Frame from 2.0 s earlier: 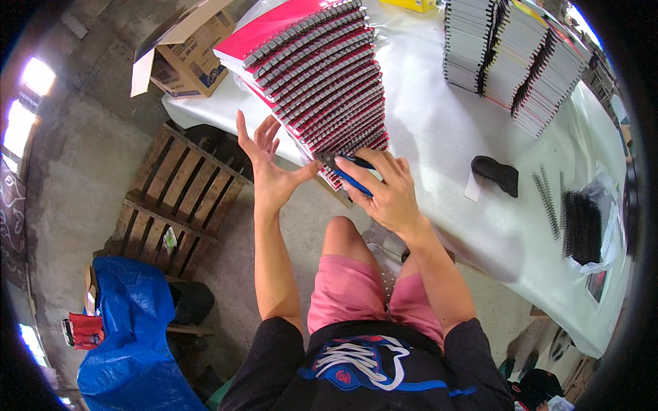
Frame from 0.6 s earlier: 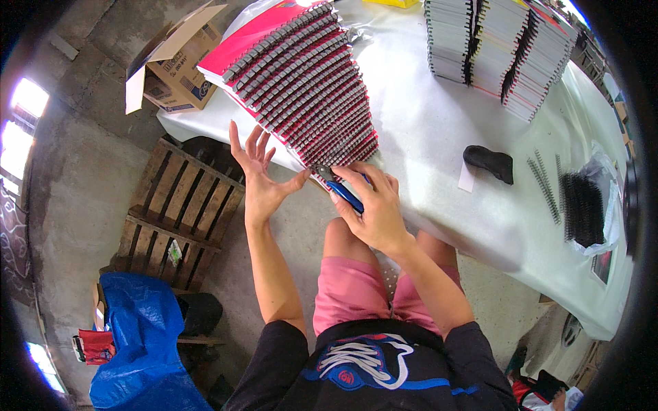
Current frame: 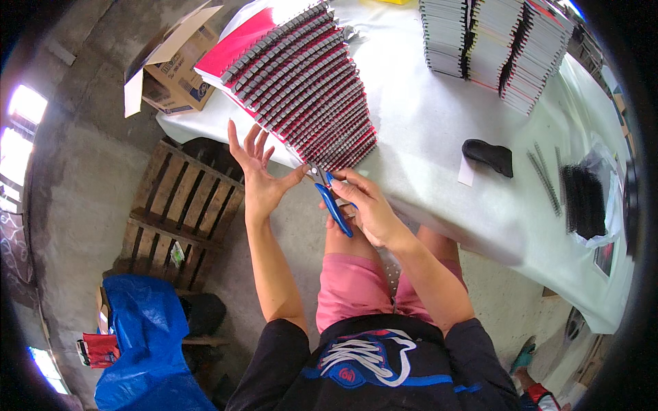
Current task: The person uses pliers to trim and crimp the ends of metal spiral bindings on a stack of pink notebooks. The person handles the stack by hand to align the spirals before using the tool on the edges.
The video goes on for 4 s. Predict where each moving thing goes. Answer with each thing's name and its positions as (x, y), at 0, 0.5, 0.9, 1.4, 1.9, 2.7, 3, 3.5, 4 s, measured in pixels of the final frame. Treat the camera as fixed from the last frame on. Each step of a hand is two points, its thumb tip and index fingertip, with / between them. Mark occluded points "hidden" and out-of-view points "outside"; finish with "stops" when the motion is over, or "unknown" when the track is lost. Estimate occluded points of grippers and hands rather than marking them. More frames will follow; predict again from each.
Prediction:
blue-handled pliers: (329, 195) (336, 188) (336, 192) (345, 185) (341, 184) (341, 186) (342, 187) (345, 187) (347, 191)
right hand: (335, 186)/(323, 185) (334, 198)/(337, 170) (339, 185)/(332, 183) (340, 198)/(342, 171) (339, 199)/(339, 172) (335, 198)/(334, 176) (337, 192)/(339, 171) (340, 201)/(341, 177) (344, 204)/(346, 179)

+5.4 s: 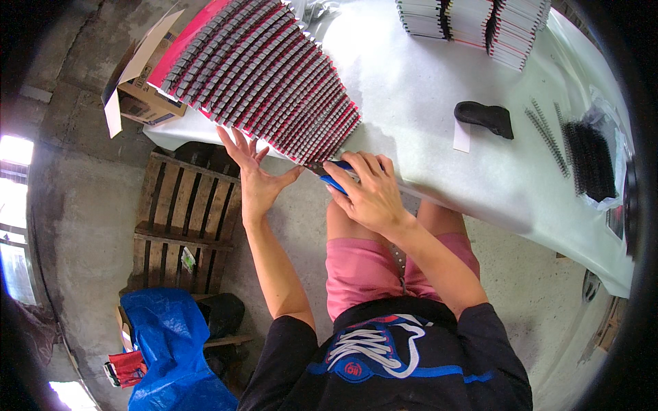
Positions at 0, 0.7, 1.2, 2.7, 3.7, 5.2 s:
left hand: (304, 169)/(219, 127) (305, 167)/(219, 128) (304, 168)/(221, 127) (317, 175)/(238, 130) unknown
right hand: (335, 191)/(330, 166) (333, 188)/(327, 169) (340, 190)/(338, 168) (340, 193)/(338, 167) (344, 192)/(343, 171) (339, 195)/(339, 180)

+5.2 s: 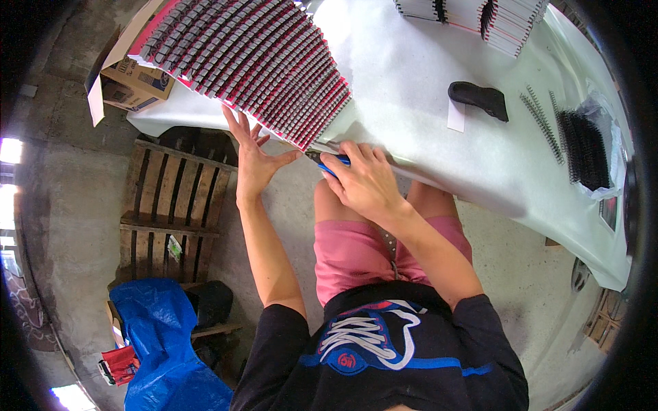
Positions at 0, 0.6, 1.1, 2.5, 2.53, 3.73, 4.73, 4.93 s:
stack of pink spiral notebooks: (257, 62) (257, 62) (259, 42) (292, 36) (294, 38) (352, 28) (344, 38) (339, 36)
blue-handled pliers: (327, 161) (347, 166) (514, 148) (511, 153) stops
left hand: (304, 152)/(224, 105) (302, 153)/(227, 106) (208, 112)/(226, 84) (259, 102)/(297, 83) (260, 101)/(298, 82) (319, 134)/(308, 125) (337, 154)/(309, 139) (325, 173)/(247, 119)
right hand: (328, 175)/(327, 159) (348, 177)/(351, 155) (500, 155)/(519, 130) (344, 65)/(322, 71) (349, 65)/(328, 72) (374, 141)/(363, 97) (388, 136)/(368, 99) (394, 141)/(365, 68)

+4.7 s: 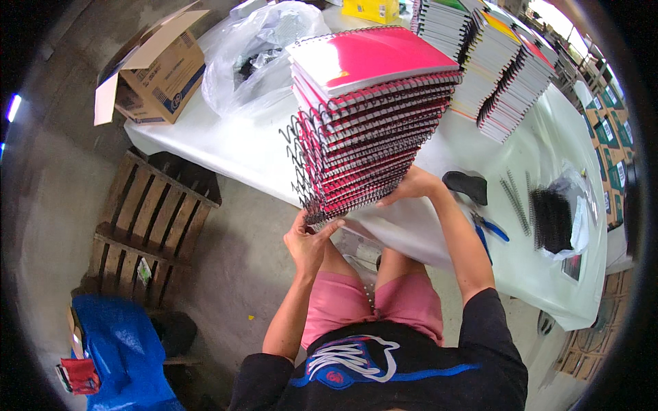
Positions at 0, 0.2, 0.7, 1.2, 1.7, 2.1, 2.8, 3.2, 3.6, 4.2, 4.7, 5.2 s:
stack of pink spiral notebooks: (368, 123) (367, 124) (369, 120) (371, 123) (356, 117) (349, 116) (378, 119) (364, 115) (348, 111) (349, 126) (349, 137) (348, 141)
left hand: (340, 223)/(314, 205) (335, 243)/(267, 179) (313, 232)/(297, 154) (225, 174)/(254, 119) (249, 146)/(282, 104) (246, 146)/(276, 108) unknown
right hand: (384, 211)/(370, 175) (392, 219)/(378, 151) (364, 201)/(370, 149) (405, 177)/(405, 109) (384, 160)/(392, 104) (349, 195)/(382, 138) (280, 221)/(289, 189) (289, 233)/(288, 209) (286, 231)/(285, 206) outside outside (372, 200)/(387, 157)

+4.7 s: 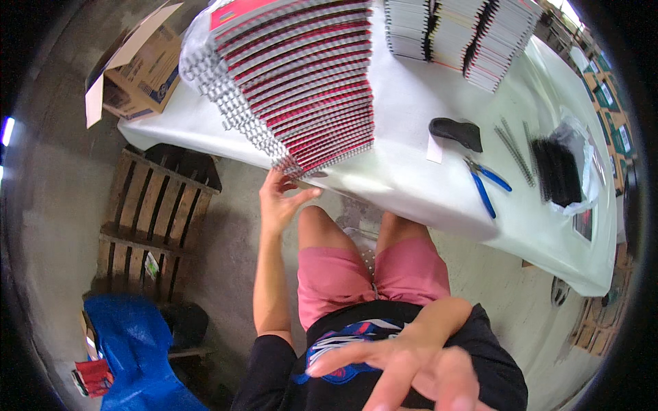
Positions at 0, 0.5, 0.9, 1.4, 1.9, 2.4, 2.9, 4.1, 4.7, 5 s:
stack of pink spiral notebooks: (303, 80) (302, 89) (299, 88) (296, 110) stops
blue-handled pliers: (483, 181) (483, 181) (483, 181) (478, 174) (342, 194) (323, 191) (329, 189) (322, 181) (324, 177) (324, 176)
left hand: (310, 184)/(288, 156) (310, 172)/(301, 165) (309, 173)/(301, 168) (302, 169)/(295, 164) (298, 175)/(297, 169) (298, 176)/(296, 171) (298, 179)/(297, 172) (291, 171)/(292, 163) (292, 174)/(293, 168) (291, 174)/(292, 169)
right hand: (465, 407)/outside (353, 155)/(364, 112) (372, 152)/(382, 112) (477, 184)/(489, 163) (350, 208)/(341, 179) (326, 201)/(329, 178) (335, 199)/(347, 179) (329, 193)/(335, 171) (331, 190)/(335, 165) (332, 190)/(335, 165)

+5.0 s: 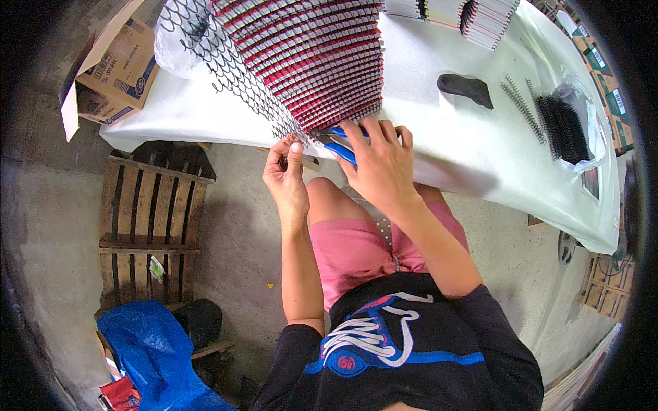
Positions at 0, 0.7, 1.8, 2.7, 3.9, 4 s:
blue-handled pliers: (336, 141) (339, 144) (334, 136) (332, 136) (331, 129) (330, 129)
bunch of black wire offcuts: (284, 162) (285, 159) (278, 155) (281, 155) (274, 150) (273, 150)
left hand: (298, 143)/(296, 137) (266, 152)/(284, 145) (284, 135)/(285, 129) (275, 138)/(282, 131) (285, 130)/(280, 120) (284, 130)/(280, 120)
right hand: (345, 157)/(347, 128) (348, 158)/(351, 132) (345, 152)/(346, 122) (350, 154)/(348, 130) (335, 145)/(342, 116) (333, 145)/(342, 115)

